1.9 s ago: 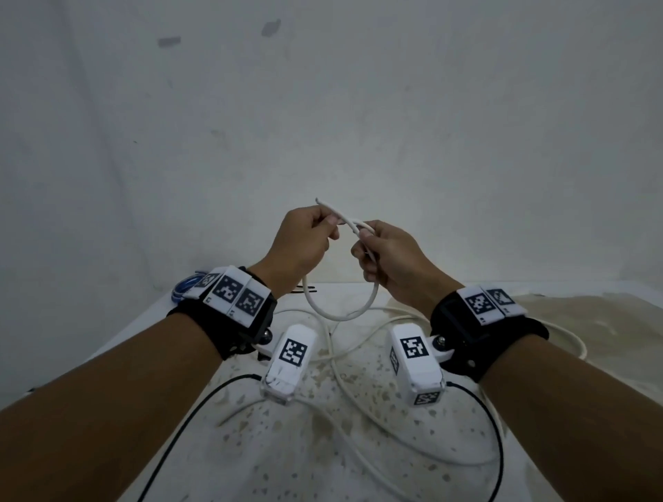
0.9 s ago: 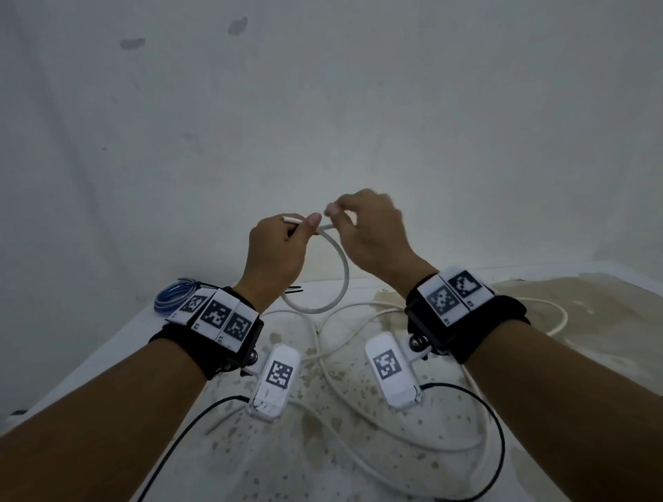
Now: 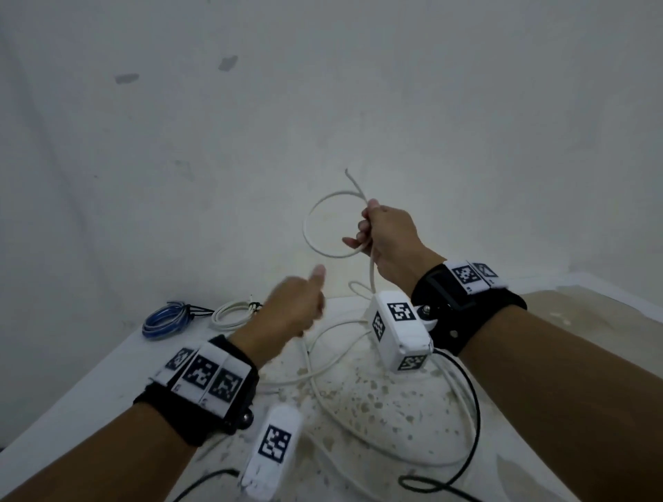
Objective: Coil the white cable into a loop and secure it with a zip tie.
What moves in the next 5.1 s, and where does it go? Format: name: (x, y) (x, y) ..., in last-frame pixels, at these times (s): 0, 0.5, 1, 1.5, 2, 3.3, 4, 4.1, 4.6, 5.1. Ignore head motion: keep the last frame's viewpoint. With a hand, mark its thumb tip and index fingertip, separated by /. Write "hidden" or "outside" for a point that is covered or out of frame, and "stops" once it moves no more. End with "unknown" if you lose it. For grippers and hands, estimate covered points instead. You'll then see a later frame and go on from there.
white cable: (340, 256) (430, 252) (379, 275) (362, 267) (325, 299) (312, 315) (298, 304) (299, 302) (300, 286) (298, 299)
left hand: (318, 260)/(323, 306) (398, 252)/(408, 248) (335, 258)/(348, 267) (309, 246)/(311, 241) (291, 254)/(302, 250) (291, 245)/(310, 240) (295, 219)/(288, 242) (294, 217)/(279, 247) (277, 190)/(273, 219) (284, 206)/(287, 239)
right hand: (369, 201)/(361, 214) (476, 194)/(457, 208) (415, 209)/(401, 225) (404, 204)/(387, 220) (346, 240)/(341, 256) (327, 257)/(329, 274) (318, 234)/(310, 261) (335, 220)/(325, 237) (316, 218)/(315, 229) (308, 215)/(303, 243)

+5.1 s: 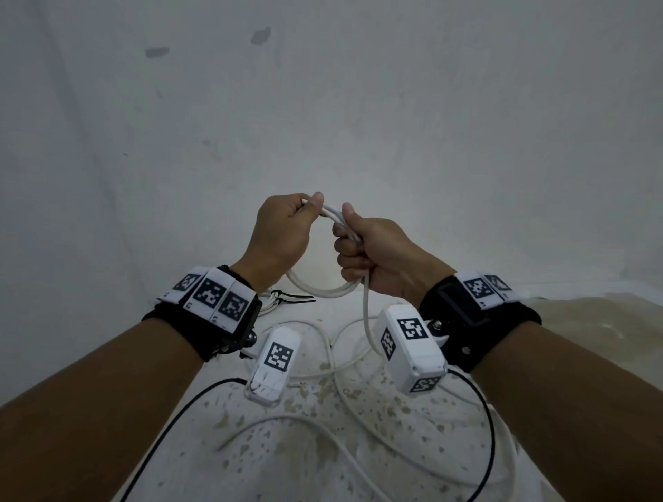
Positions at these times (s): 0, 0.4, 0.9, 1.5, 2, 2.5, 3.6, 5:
white cable: (329, 294) (329, 302) (366, 231) (397, 244) (381, 260) (365, 261) (347, 280) (325, 261)
left hand: (318, 191)/(321, 228) (311, 197)/(323, 226) (364, 247)/(396, 295) (345, 221)/(355, 215) (341, 203)/(358, 208) (331, 196)/(347, 194) (324, 194)/(344, 196) (314, 147)/(310, 183)
right hand: (345, 203)/(337, 234) (339, 210)/(335, 241) (415, 158)/(399, 180) (440, 162)/(428, 188) (428, 191)/(414, 211) (410, 191)/(396, 213) (375, 201)/(371, 229) (352, 170)/(329, 207)

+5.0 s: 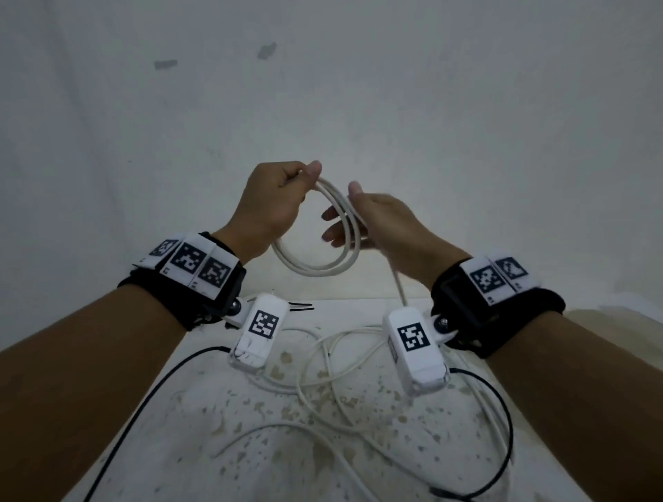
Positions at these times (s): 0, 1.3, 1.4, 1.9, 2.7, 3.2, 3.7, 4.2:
white cable: (325, 270) (330, 291) (337, 280) (359, 266) (356, 279) (342, 284) (333, 292) (326, 305)
left hand: (316, 160)/(312, 195) (337, 187)/(329, 216) (339, 190)/(326, 197) (340, 265)/(355, 252) (320, 230)/(338, 216) (319, 188)/(337, 201) (342, 194)/(357, 199) (352, 205)/(343, 232)
right hand: (353, 183)/(330, 218) (348, 201)/(353, 231) (364, 194)/(364, 222) (410, 191)/(398, 217) (405, 211)/(392, 235) (381, 205)/(372, 236) (367, 208)/(363, 242) (351, 212)/(349, 251)

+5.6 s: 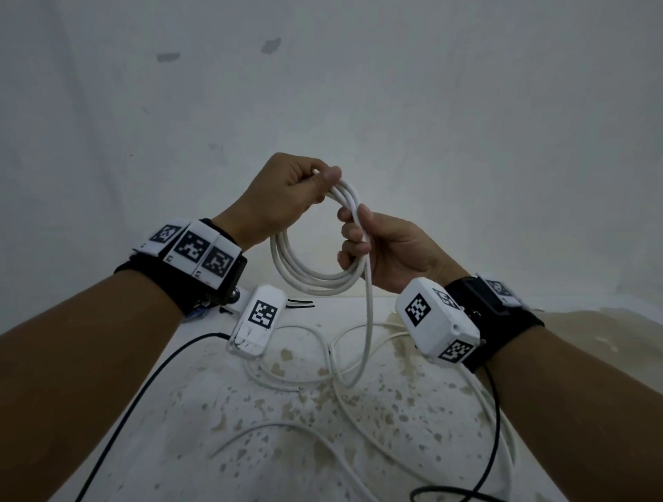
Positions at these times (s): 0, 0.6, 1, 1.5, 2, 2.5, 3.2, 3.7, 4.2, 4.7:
white cable: (321, 285) (320, 290) (327, 295) (367, 243) (362, 264) (355, 278) (333, 292) (327, 297) (320, 314) (314, 313)
left hand: (333, 170)/(337, 191) (346, 178)/(342, 202) (343, 183)/(335, 211) (355, 255)/(347, 311) (317, 233)/(334, 239) (315, 220)/(332, 203) (313, 203)/(325, 204) (316, 200)/(324, 216) (315, 204)/(335, 219) (328, 203)/(335, 229)
right hand: (351, 211)/(340, 218) (353, 206)/(336, 224) (350, 200)/(345, 229) (430, 174)/(409, 200) (418, 190)/(401, 216) (401, 201)/(386, 228) (367, 201)/(358, 233) (358, 206)/(354, 235) (346, 217)/(349, 249) (339, 219)/(333, 253)

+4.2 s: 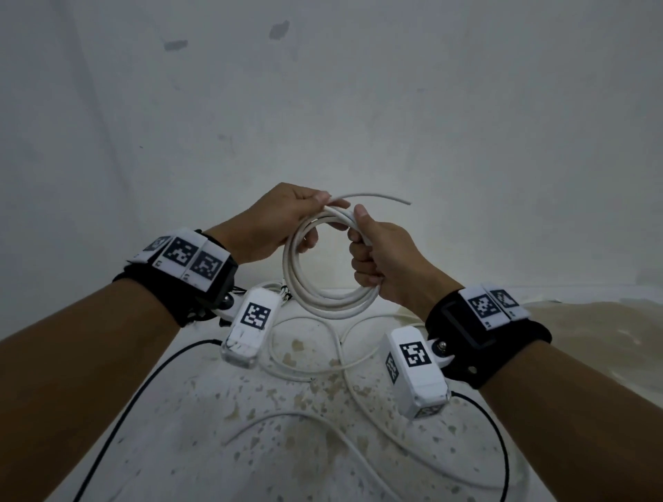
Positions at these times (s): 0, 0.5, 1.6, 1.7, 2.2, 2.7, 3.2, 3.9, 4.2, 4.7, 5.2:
white cable: (331, 304) (326, 304) (349, 324) (348, 328) (371, 357) (490, 434) (514, 455) (459, 416) (359, 373) (366, 353) (369, 354)
black zip tie: hidden hidden hidden hidden hidden hidden outside (461, 308) (373, 311) (366, 302) (369, 295)
left hand: (326, 192)/(346, 208) (340, 191)/(346, 218) (355, 239)/(352, 238) (355, 241)/(350, 244) (383, 261)/(372, 272) (497, 323)/(488, 337) (526, 335)/(513, 347) (462, 309)/(452, 321) (359, 287)/(353, 297) (366, 276)/(361, 285) (361, 273)/(362, 280)
right hand: (358, 205)/(361, 238) (350, 208)/(345, 242) (367, 236)/(348, 258) (365, 237)/(352, 260) (389, 262)/(403, 280) (622, 377)/(638, 402) outside (479, 270)/(478, 279) (355, 268)/(361, 274) (358, 252)/(367, 260) (353, 262)/(365, 271)

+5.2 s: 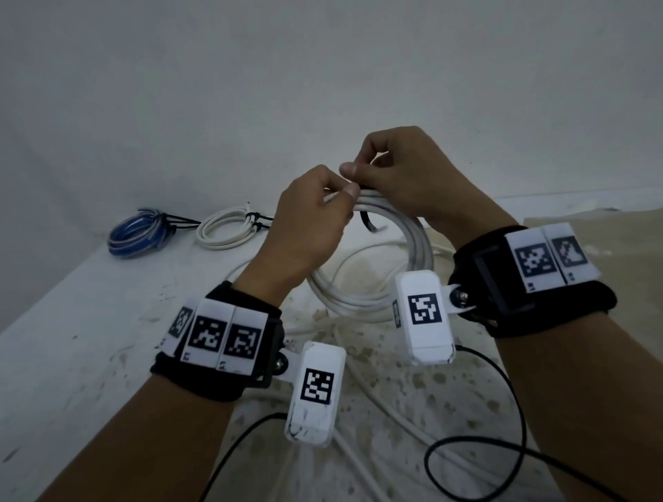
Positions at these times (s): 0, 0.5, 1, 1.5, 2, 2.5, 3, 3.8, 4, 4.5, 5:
white cable: (368, 304) (364, 306) (336, 281) (351, 287) (345, 288) (345, 290) (342, 289) (341, 296) (340, 304) (335, 304) (341, 300)
black zip tie: (366, 216) (362, 212) (311, 170) (342, 191) (334, 205) (333, 206) (331, 204) (344, 209) (348, 215) (350, 215) (353, 210)
left hand: (351, 182)/(353, 193) (344, 176)/(351, 202) (303, 169)/(309, 196) (319, 169)/(329, 199) (311, 174)/(318, 203) (310, 175)/(316, 206) (309, 174)/(318, 203) (326, 177)/(332, 197) (331, 185)/(331, 209) (333, 185)/(334, 203) (338, 180)/(340, 198)
right hand: (339, 165)/(358, 179) (334, 155)/(351, 167) (306, 188)/(308, 182) (336, 139)/(324, 142) (331, 168)/(318, 166) (331, 170)/(317, 167) (334, 166)/(317, 164) (347, 173)/(337, 162) (352, 183)/(330, 178) (345, 177)/(334, 178) (338, 166)/(340, 172)

